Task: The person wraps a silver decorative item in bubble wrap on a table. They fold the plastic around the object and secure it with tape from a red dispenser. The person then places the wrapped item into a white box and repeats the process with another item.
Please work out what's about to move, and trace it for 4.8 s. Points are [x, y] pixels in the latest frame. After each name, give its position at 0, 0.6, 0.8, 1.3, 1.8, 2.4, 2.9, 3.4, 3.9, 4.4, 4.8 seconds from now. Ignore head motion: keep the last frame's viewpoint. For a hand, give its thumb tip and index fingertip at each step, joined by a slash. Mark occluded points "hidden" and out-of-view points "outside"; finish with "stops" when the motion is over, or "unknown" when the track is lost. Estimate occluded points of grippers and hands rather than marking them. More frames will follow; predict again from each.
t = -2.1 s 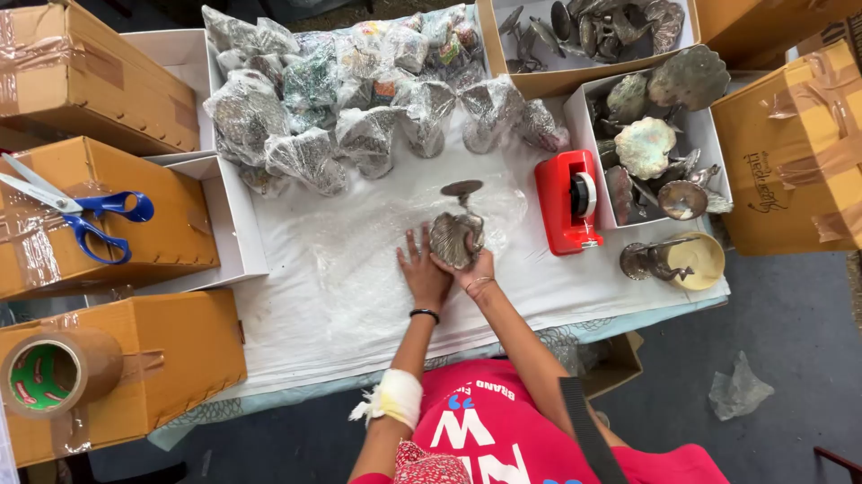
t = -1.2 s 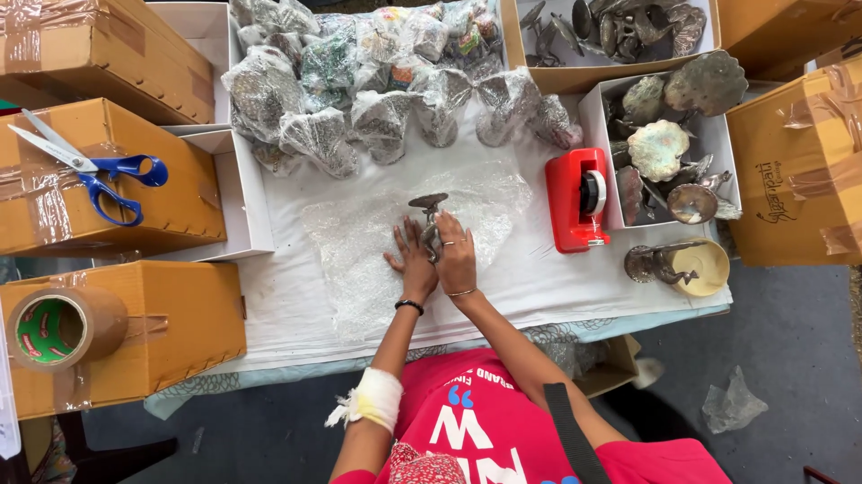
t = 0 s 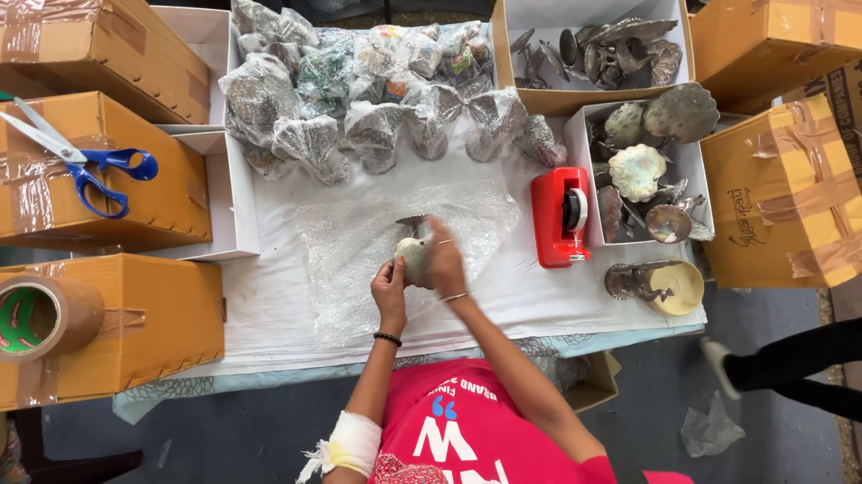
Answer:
silver pedestal dish ornament: [416, 251] [425, 251] [426, 252] [419, 246] [426, 243] [421, 242] [412, 232] [435, 244] [444, 245] [446, 268] [448, 275]
clear bubble wrap sheet: [399, 255] [394, 260] [385, 265] [389, 259] [402, 241] [391, 258] [388, 244] [397, 244] [389, 248] [407, 231] [416, 230]
left hand: [397, 259]/[406, 262] [402, 257]/[409, 261] [407, 256]/[415, 264] [359, 230]/[368, 222] [418, 175]/[403, 181] [412, 259]/[404, 261] [398, 262]/[408, 263] [421, 253]/[428, 250] [372, 272]/[376, 265] [416, 268]/[395, 248] [387, 244]/[379, 224]
right hand: [432, 239]/[428, 222] [509, 256]/[509, 248] [474, 295]/[483, 290] [418, 322]/[419, 315] [420, 318]/[423, 313] [420, 326]/[422, 318] [427, 290]/[408, 278] [443, 280]/[403, 264] [450, 280]/[438, 262] [432, 282]/[432, 262] [434, 293]/[434, 269]

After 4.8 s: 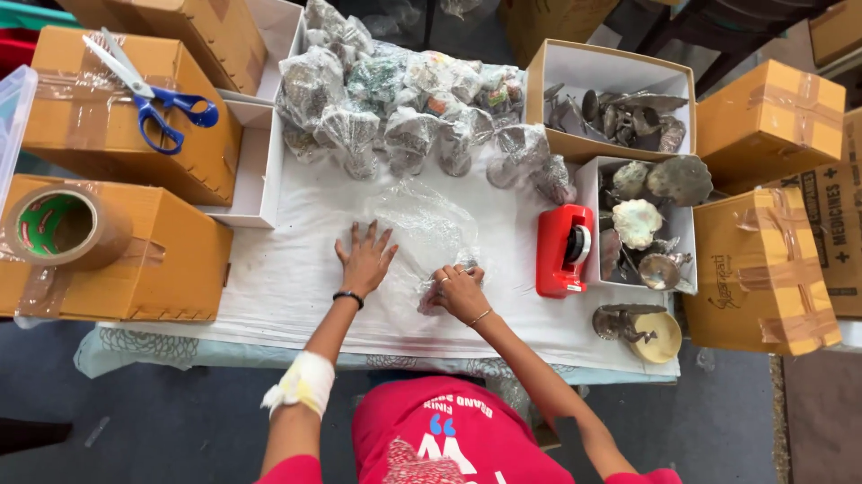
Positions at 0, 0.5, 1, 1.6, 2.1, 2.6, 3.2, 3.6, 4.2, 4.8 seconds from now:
silver pedestal dish ornament: [447, 286] [447, 275] [441, 277] [439, 294] [436, 292] [432, 293] [428, 298] [424, 304] [434, 298] [434, 279]
clear bubble wrap sheet: [420, 242] [414, 234] [413, 231] [419, 247] [422, 240] [438, 244] [419, 299] [420, 305] [436, 301] [428, 281]
left hand: [393, 247]/[389, 228] [430, 234]/[423, 213] [408, 249]/[408, 246] [424, 283]/[429, 274] [417, 281]/[422, 273] [413, 282]/[416, 277] [372, 260]/[388, 269] [370, 300]/[361, 292] [430, 309]/[439, 288] [415, 315]/[434, 298]
right hand: [430, 302]/[435, 279] [432, 294]/[438, 274] [432, 297]/[433, 278] [445, 283]/[444, 276] [445, 231]/[452, 210] [483, 209]/[478, 200] [448, 351]/[442, 346] [457, 346]/[445, 345] [504, 348]/[476, 340] [444, 260]/[444, 256]

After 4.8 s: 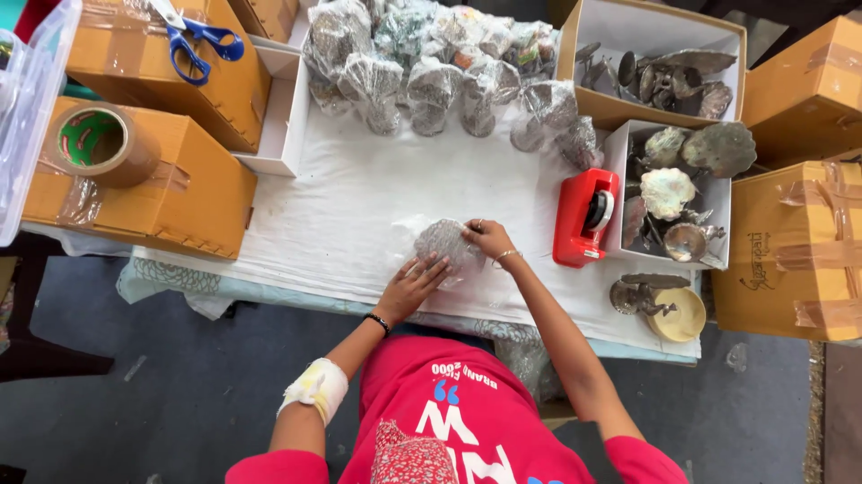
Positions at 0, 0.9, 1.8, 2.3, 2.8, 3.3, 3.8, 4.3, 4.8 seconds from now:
silver pedestal dish ornament: [450, 247] [467, 220] [462, 225] [454, 233] [458, 229] [470, 208] stops
clear bubble wrap sheet: [444, 250] [455, 220] [453, 224] [448, 227] [452, 225] [470, 209] [461, 217] [459, 214] [455, 222]
left hand: [429, 282]/[449, 266] [438, 230]/[439, 235] [438, 237]/[442, 234] [432, 239]/[438, 238] [454, 244]/[452, 222] [458, 201]/[450, 216] [442, 281]/[433, 239] [418, 271]/[433, 263] [415, 235]/[412, 237]
right hand: [463, 231]/[463, 228] [582, 247]/[581, 245] [510, 297]/[507, 297] [452, 236]/[451, 241] [470, 296]/[472, 295] [519, 298]/[512, 297] [448, 275]/[459, 258] [468, 279]/[460, 270] [486, 236]/[482, 237]

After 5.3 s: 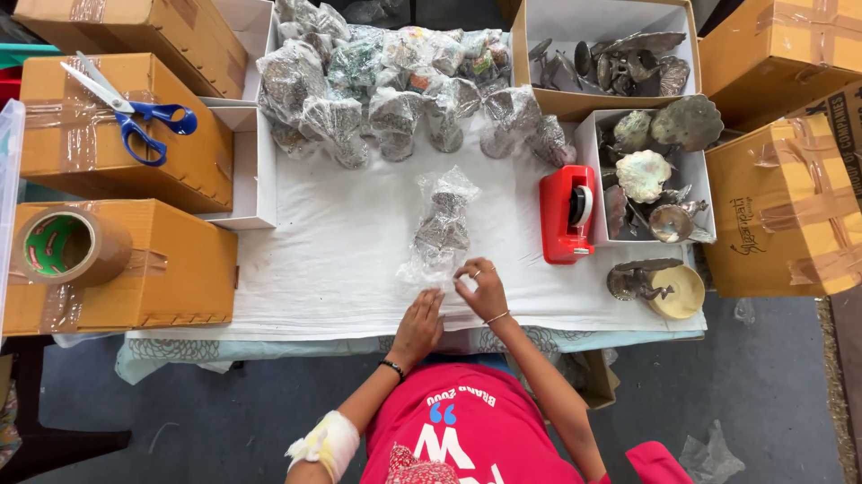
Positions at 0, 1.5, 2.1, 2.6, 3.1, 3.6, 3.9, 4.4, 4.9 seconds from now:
silver pedestal dish ornament: [443, 225] [441, 232] [441, 232] [471, 212] [444, 222] [451, 231] [471, 224] stops
clear bubble wrap sheet: [440, 229] [441, 235] [439, 235] [470, 216] [442, 222] [453, 237] [472, 230] stops
left hand: [440, 317]/[441, 293] [448, 312]/[441, 293] [451, 326]/[441, 297] [450, 301]/[431, 280] [451, 297]/[433, 275] [445, 261]/[442, 256] [468, 258]/[441, 242] [464, 302]/[450, 284] [457, 317]/[463, 306]
right hand: [455, 282]/[459, 276] [466, 245]/[468, 243] [462, 241]/[464, 239] [483, 214]/[487, 218] [436, 250]/[448, 245] [484, 258]/[483, 253] [489, 258]/[489, 258] [541, 275]/[515, 272] [527, 267]/[513, 258]

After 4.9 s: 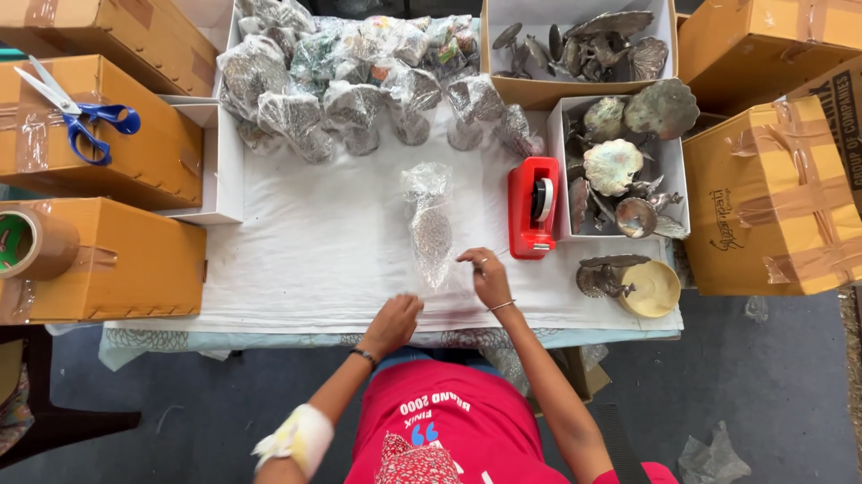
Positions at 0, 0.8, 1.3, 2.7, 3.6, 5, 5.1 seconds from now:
silver pedestal dish ornament: [430, 225] [424, 216] [425, 210] [412, 212] [398, 211] [392, 209] [389, 207]
clear bubble wrap sheet: [430, 225] [424, 219] [427, 214] [413, 209] [398, 207] [390, 205] [388, 203]
left hand: [412, 315]/[417, 304] [421, 262]/[426, 260] [448, 256]/[453, 238] [407, 238]/[405, 236] [393, 233]/[389, 232] [400, 257]/[396, 238] [396, 248]/[393, 238]
right hand: [481, 266]/[465, 257] [466, 292]/[446, 283] [472, 289]/[460, 276] [414, 242]/[424, 227] [390, 267]/[391, 266] [405, 251]/[409, 235] [401, 251]/[408, 237]

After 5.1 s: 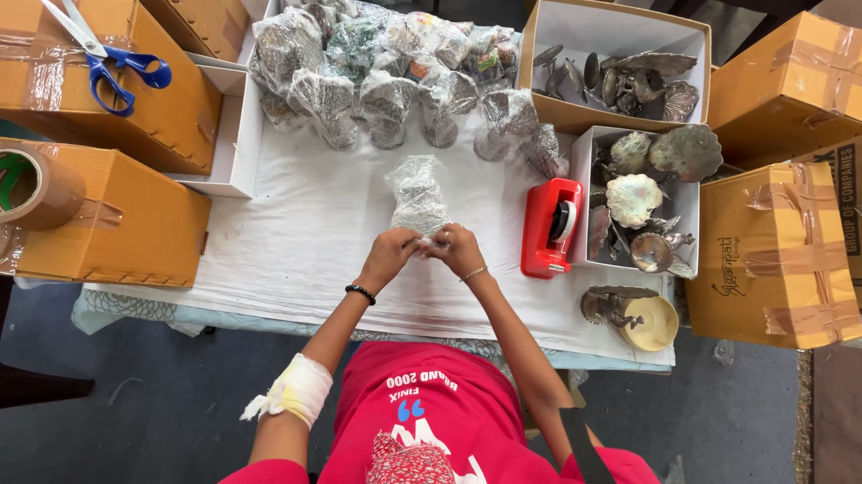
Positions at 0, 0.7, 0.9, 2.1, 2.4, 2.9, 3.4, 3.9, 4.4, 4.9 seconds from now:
silver pedestal dish ornament: [419, 206] [419, 201] [420, 205] [422, 209] [419, 205] [416, 203] [415, 222] [431, 222] [437, 242] [432, 237]
clear bubble wrap sheet: [418, 202] [418, 198] [418, 202] [420, 205] [416, 201] [413, 199] [413, 219] [431, 222] [437, 242] [432, 240]
left hand: [422, 248]/[421, 238] [431, 260]/[433, 237] [427, 255]/[430, 240] [430, 250]/[427, 235] [424, 251]/[420, 236] [430, 246]/[426, 237] [413, 241]/[405, 226] [425, 242]/[414, 212] [411, 224]/[408, 221] [431, 256]/[437, 217]
right hand: [424, 251]/[433, 239] [437, 241]/[442, 220] [526, 258]/[535, 247] [456, 282]/[461, 278] [426, 237]/[429, 232] [434, 204]/[456, 187] [441, 245]/[441, 228] [435, 240]/[442, 202] [450, 243]/[447, 230] [451, 247]/[447, 240]

